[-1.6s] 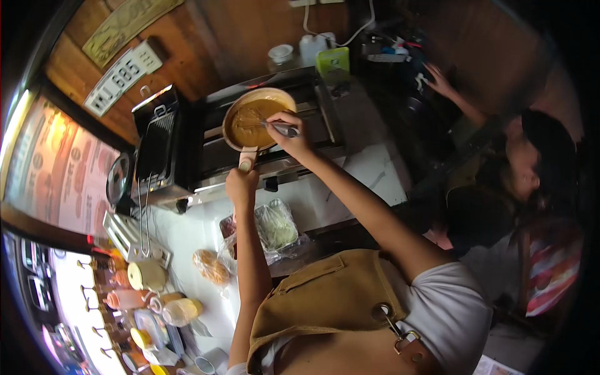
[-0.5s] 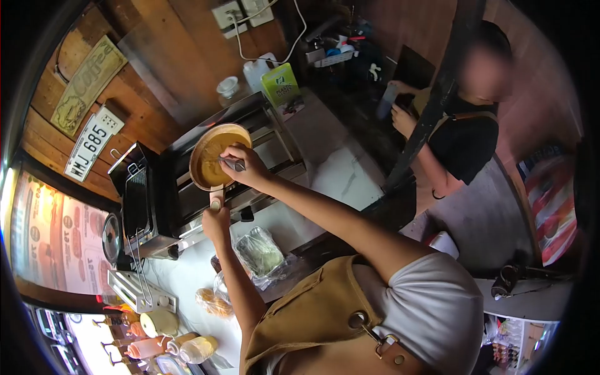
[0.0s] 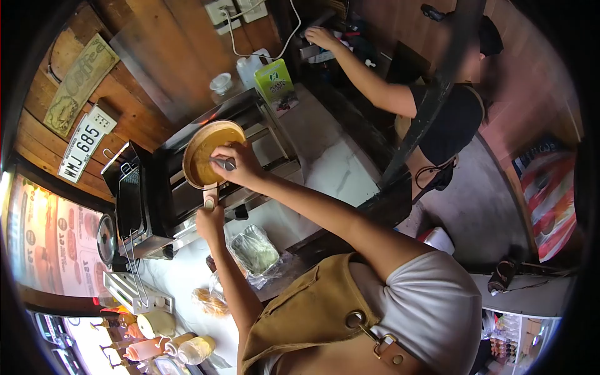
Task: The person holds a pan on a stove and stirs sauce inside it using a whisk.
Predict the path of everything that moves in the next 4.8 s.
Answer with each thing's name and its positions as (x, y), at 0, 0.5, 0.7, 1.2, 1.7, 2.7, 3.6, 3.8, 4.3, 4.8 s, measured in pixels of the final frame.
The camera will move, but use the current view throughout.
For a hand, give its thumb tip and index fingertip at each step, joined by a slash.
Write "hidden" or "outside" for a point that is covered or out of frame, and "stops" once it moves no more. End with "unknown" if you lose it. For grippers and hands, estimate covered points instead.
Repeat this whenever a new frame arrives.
metal wire whisk: (216, 160) (217, 169) (222, 163) (228, 156) (223, 154) (223, 150) (211, 160) (224, 157) (220, 153) (215, 157)
right hand: (214, 162)/(218, 157) (217, 171)/(220, 167) (222, 167)/(225, 163) (229, 161)/(232, 157) (219, 156)/(222, 150) (226, 149)/(228, 146) (216, 162)/(216, 158) (227, 158)/(229, 155) (221, 157)/(222, 151) (215, 161)/(217, 156)

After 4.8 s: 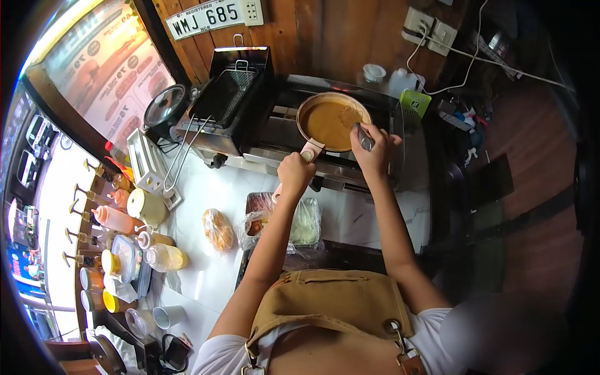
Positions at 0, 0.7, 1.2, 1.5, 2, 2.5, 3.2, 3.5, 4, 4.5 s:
metal wire whisk: (357, 128) (337, 131) (350, 127) (333, 140) (357, 124) (345, 127) (350, 140) (362, 129) (345, 121) (342, 124)
right hand: (355, 132)/(360, 129) (341, 133)/(348, 135) (352, 132)/(357, 134) (338, 145)/(345, 147) (365, 127)/(368, 123) (349, 132)/(352, 127) (358, 141)/(361, 138) (366, 133)/(370, 131) (348, 128)/(350, 120) (348, 132)/(347, 124)

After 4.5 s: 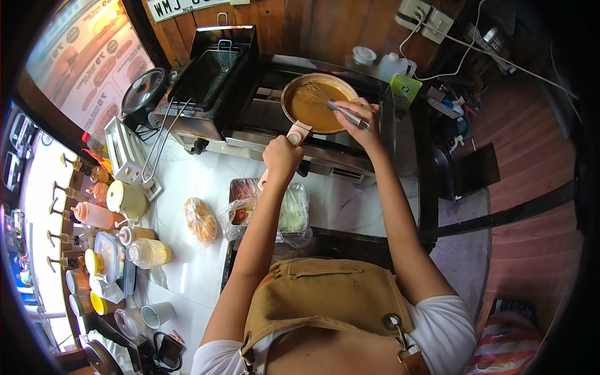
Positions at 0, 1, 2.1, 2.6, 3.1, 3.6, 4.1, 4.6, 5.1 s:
metal wire whisk: (333, 106) (349, 108) (336, 109) (325, 116) (328, 110) (343, 109) (330, 122) (340, 113) (341, 111)
right hand: (339, 115)/(339, 106) (347, 111)/(351, 108) (339, 112)/(345, 113) (327, 120)/(335, 121) (329, 118)/(336, 113) (343, 113)/(347, 107) (335, 129)/(339, 121) (343, 123)/(347, 115) (341, 118)/(346, 115)

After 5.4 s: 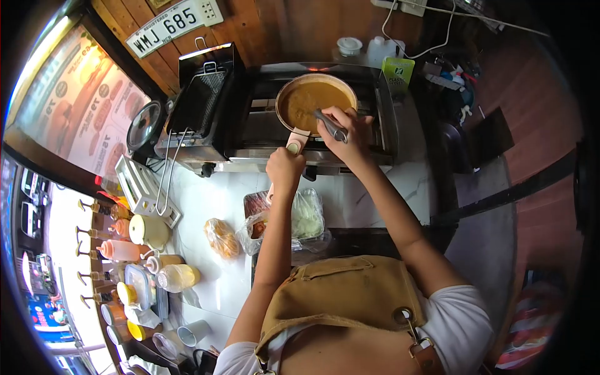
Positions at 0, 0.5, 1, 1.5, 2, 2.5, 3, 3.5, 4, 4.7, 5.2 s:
metal wire whisk: (320, 115) (334, 116) (329, 127) (338, 134) (337, 132) (323, 127) (321, 118) (320, 108) (326, 106) (325, 104) (356, 105)
right hand: (322, 124)/(329, 118) (331, 122)/(338, 122) (331, 127)/(338, 129) (329, 138)/(338, 129) (330, 135)/(338, 131) (324, 135)/(332, 133) (323, 124)/(329, 122) (320, 115)/(328, 113) (327, 112)/(330, 110) (327, 109)/(331, 106) (361, 104)/(362, 104)

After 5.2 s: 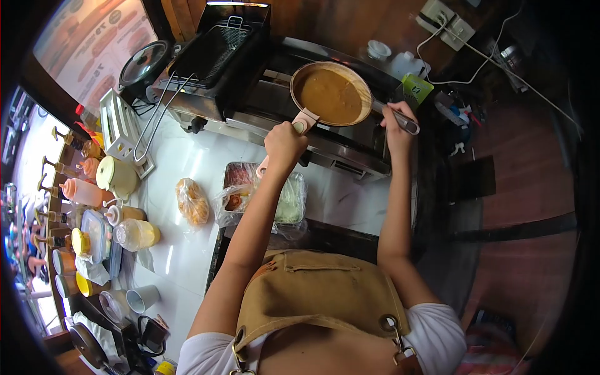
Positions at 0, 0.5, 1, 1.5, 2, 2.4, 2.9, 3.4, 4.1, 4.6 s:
metal wire whisk: (378, 107) (381, 108) (385, 113) (385, 121) (370, 118) (366, 98) (396, 105) (394, 111) (365, 98) (375, 107)
right hand: (384, 107)/(384, 108) (389, 106)/(389, 108) (389, 111)/(389, 112) (387, 120)/(391, 122) (375, 119)/(380, 116) (367, 105)/(373, 101) (391, 107)/(396, 110) (391, 111)/(395, 114) (370, 101)/(371, 100) (380, 109)/(383, 109)

